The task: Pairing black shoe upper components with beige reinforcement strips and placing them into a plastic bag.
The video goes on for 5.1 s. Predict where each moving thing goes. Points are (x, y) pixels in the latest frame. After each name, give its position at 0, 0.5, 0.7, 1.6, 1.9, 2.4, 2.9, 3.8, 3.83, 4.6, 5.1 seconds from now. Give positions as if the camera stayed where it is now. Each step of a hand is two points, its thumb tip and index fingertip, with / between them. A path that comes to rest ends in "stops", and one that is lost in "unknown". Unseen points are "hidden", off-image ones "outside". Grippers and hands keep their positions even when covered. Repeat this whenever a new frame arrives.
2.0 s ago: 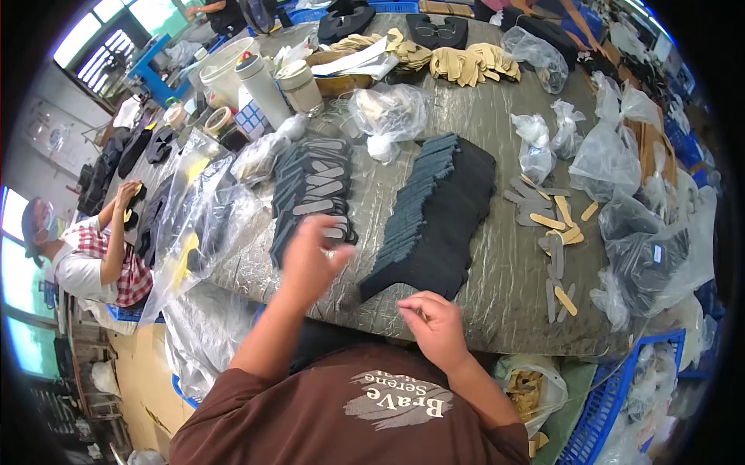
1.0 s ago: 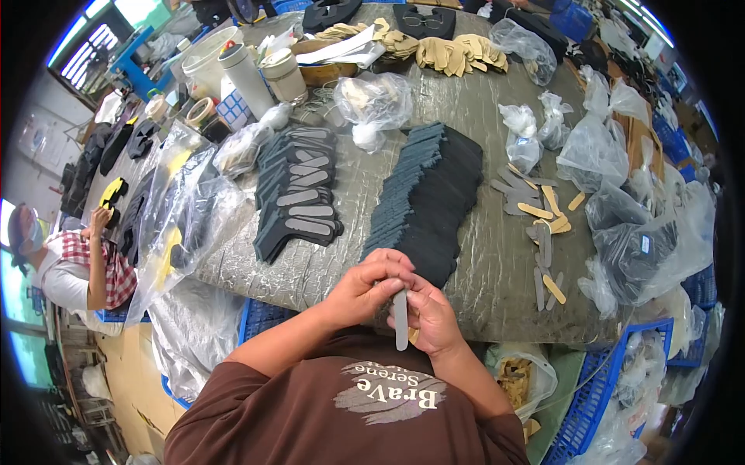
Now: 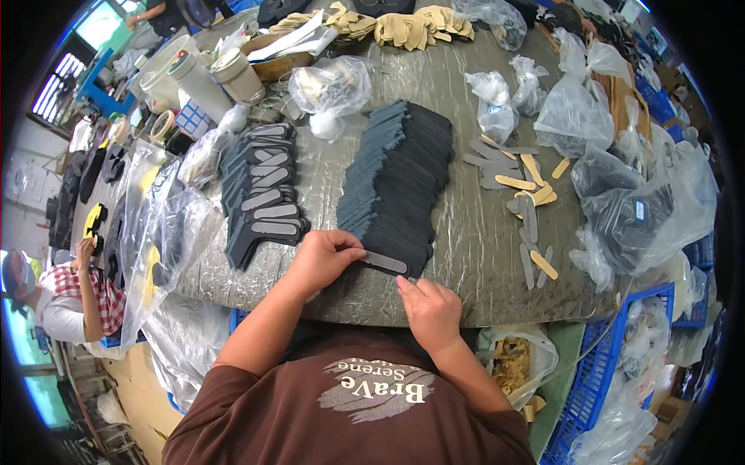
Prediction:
stack of black shoe pieces with grey strips: (262, 191) (262, 191) (262, 191) (262, 191) (262, 191) (262, 191) (264, 191) (251, 216) (249, 218) (229, 215) (255, 240)
grey reinforcement strip: (384, 262) (386, 262) (384, 262) (285, 227) (288, 224) (288, 224) (288, 224) hidden hidden hidden hidden
black shoe upper piece: (388, 258) (388, 258) (388, 259) (274, 238) (289, 227) (289, 227) (289, 227) hidden hidden hidden hidden
right hand: (403, 294)/(402, 283) (403, 293)/(402, 282) (403, 292)/(401, 284) (491, 326)/(491, 316) (520, 358)/(525, 354) (374, 255)/(376, 232) (266, 151)/(281, 129) (273, 239)/(269, 179) (272, 241)/(269, 180) (259, 249)/(275, 200) (304, 254)/(295, 220)

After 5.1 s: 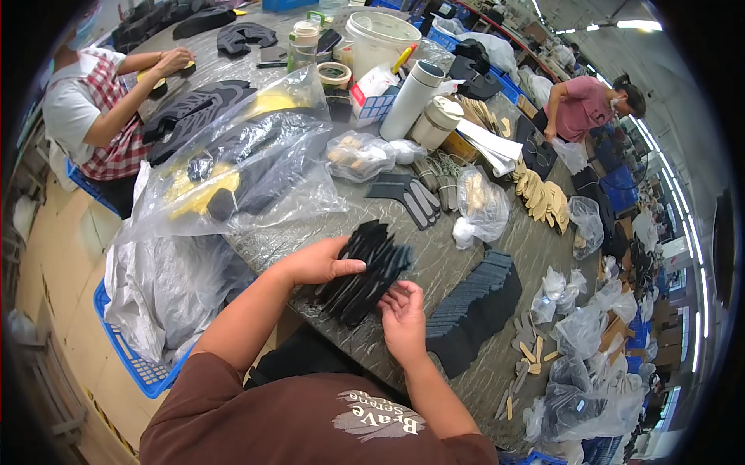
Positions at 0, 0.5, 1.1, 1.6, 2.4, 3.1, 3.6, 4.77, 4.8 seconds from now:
stack of black shoe pieces with grey strips: (362, 274) (343, 303) (347, 298) (353, 295) (376, 260) (380, 261) (376, 259) (369, 258) (369, 258)
small bunch of black shoe pieces with grey strips: (409, 195) (409, 195) (409, 195) (411, 205) (347, 253) hidden hidden hidden hidden
left hand: (365, 270)/(360, 252) (354, 308)/(367, 252) (347, 289)/(354, 235) (387, 204)/(398, 177) (366, 283)/(351, 268) (384, 304)/(369, 277) (364, 276)/(347, 253) (407, 181)/(405, 178) (407, 180)/(406, 177)
right hand: (380, 310)/(394, 281) (369, 293)/(338, 260) (369, 318)/(348, 275) (362, 324)/(358, 276) (373, 273)/(409, 231) (369, 271)/(406, 227) (373, 282)/(403, 231) (362, 292)/(387, 240) (363, 293)/(387, 241)

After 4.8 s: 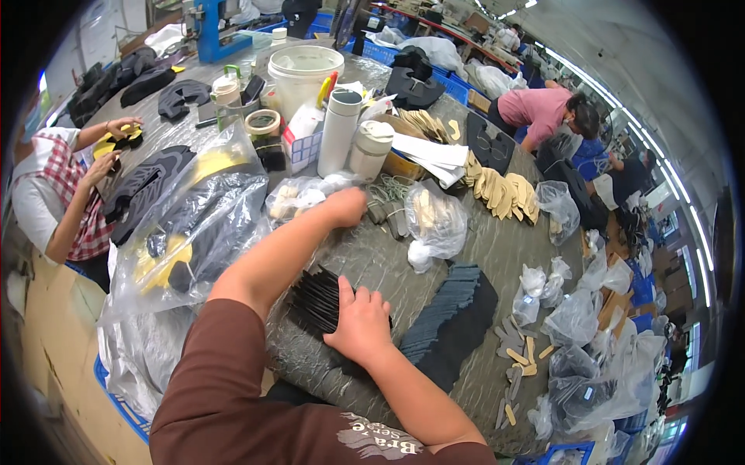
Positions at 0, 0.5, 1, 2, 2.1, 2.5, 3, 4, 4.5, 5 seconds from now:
stack of black shoe pieces with grey strips: (326, 302) (316, 319) (332, 317) (389, 308) (386, 321) (368, 403) (369, 383) (370, 370) (381, 362) (427, 369)
thin rubber band: hidden (339, 285) (323, 280) (384, 317) (385, 329) (366, 410) hidden hidden hidden hidden
clear plastic bag: hidden (541, 415) (541, 415) (541, 415) (541, 415) (541, 415) (541, 415) (541, 415) (541, 414) (565, 367)
left hand: (361, 211)/(359, 208) (330, 285)/(333, 280) (325, 271)/(324, 273) (344, 330)/(347, 318) (345, 331)/(348, 310) (356, 374)/(384, 330) (358, 384)/(370, 347) (363, 392)/(364, 352) (364, 333)/(401, 335) (401, 339)/(447, 352)
right hand: (331, 335)/(344, 281) (333, 345)/(329, 297) (352, 345)/(347, 297) (396, 325)/(403, 276) (404, 336)/(399, 289) (405, 404)/(363, 374) (376, 401)/(392, 342) (354, 413)/(413, 353) (530, 420)/(543, 417) (545, 392)/(553, 377)

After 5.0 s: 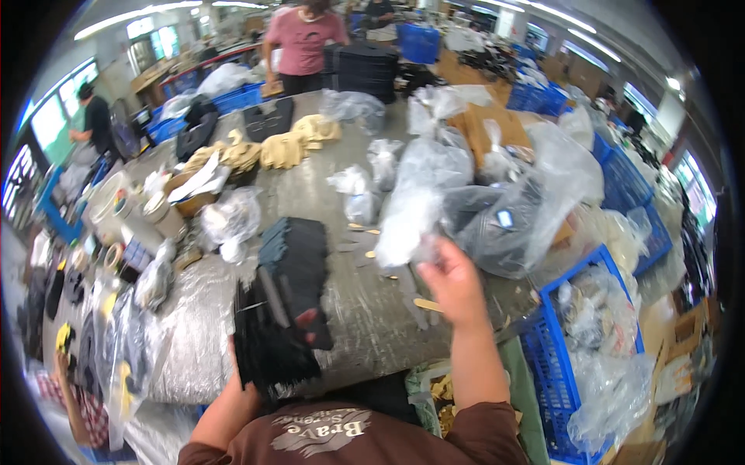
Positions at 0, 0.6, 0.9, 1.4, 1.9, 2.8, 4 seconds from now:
stack of black shoe pieces with grey strips: (274, 331) (187, 328) (162, 347) (190, 418) (187, 389) (203, 319) (337, 313)
thin rubber band: hidden hidden hidden (175, 407) (173, 376) (192, 290) hidden
clear plastic bag: (410, 227) (257, 268) (237, 291) (214, 321) (206, 279) (291, 253) (284, 273)
left hand: (225, 323)/(282, 306) (156, 322)/(165, 303) (135, 357)/(150, 330) (172, 435)/(195, 398) (167, 408)/(192, 373) (169, 346)/(218, 291) (320, 287)/(342, 289)
right hand: (426, 265)/(423, 244) (337, 229)/(330, 230) (307, 251)/(289, 238) (249, 255)/(247, 250) (183, 247)/(190, 237) (236, 230)/(247, 224) (335, 307)/(342, 300)

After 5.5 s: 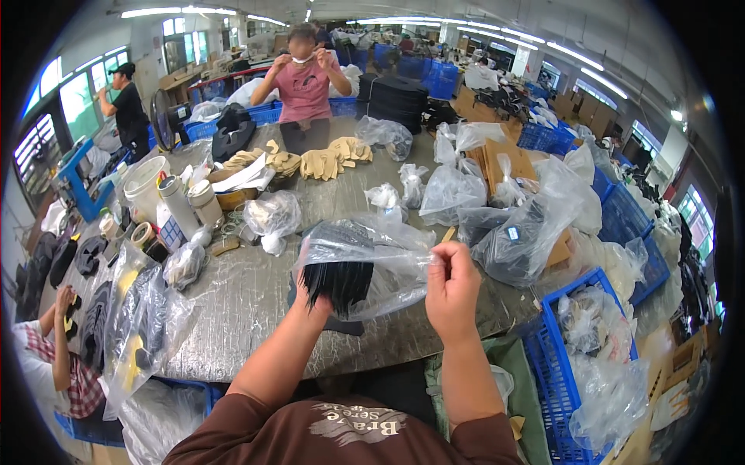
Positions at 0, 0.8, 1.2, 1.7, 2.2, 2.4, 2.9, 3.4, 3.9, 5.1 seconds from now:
stack of black shoe pieces with grey strips: (340, 267) (342, 269) (343, 257) (357, 260) (222, 258) (230, 281) (219, 281) (224, 275) (224, 274) (220, 287)
clear plastic bag: (370, 265) (339, 292) (332, 294) (345, 302) (242, 313) (239, 311) (227, 311) (229, 311) (223, 324) (219, 316)
left hand: (315, 239)/(343, 231) (318, 254)/(361, 249) (332, 239)/(358, 226) (341, 239)/(373, 230) (240, 304)/(240, 292) (237, 294)/(233, 289) (263, 278)/(263, 273) (250, 263)/(250, 260) (246, 259)/(247, 253) (202, 279)/(201, 272)
right hand: (429, 259)/(432, 253) (334, 389)/(330, 383) (311, 414)/(307, 408) (371, 358)/(379, 335) (268, 312)/(262, 297) (248, 333)/(264, 304) (242, 349)/(233, 341) (252, 339)/(243, 325) (248, 317)/(238, 291) (235, 334)/(215, 319)

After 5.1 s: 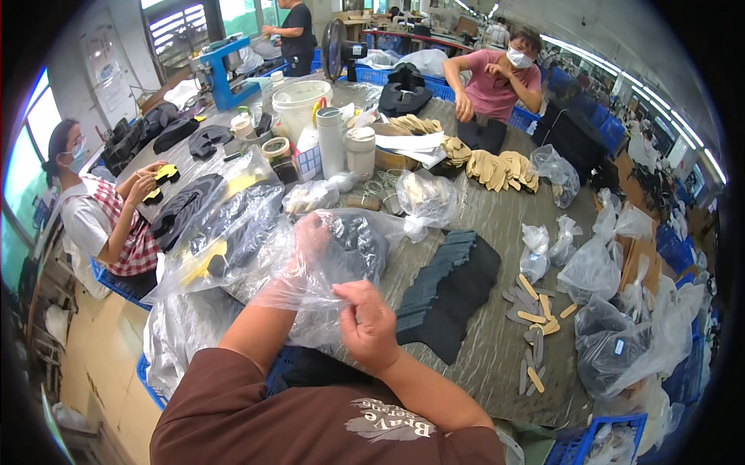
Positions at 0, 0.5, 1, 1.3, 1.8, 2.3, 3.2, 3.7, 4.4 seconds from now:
stack of black shoe pieces with grey strips: (343, 244) (350, 240) (356, 241) (356, 239) (486, 257) (594, 271) (576, 281) stops
clear plastic bag: (326, 270) (333, 264) (327, 283) (324, 254) (501, 154) (632, 238) (602, 287) (604, 281) (604, 281)
left hand: (325, 223)/(328, 217) (353, 242)/(361, 221) (278, 325)/(280, 300) (246, 350)/(259, 322) (388, 309)/(388, 245) (473, 341)/(490, 317) (400, 348)/(421, 322) (432, 326)/(451, 293) (499, 375)/(510, 370)
right hand: (343, 309)/(333, 289) (342, 318)/(328, 308) (344, 337)/(321, 295) (294, 243)/(292, 233) (571, 133)/(572, 117) (663, 236)/(664, 226) (645, 309)/(638, 310) (524, 374)/(549, 365) (508, 388)/(518, 383)

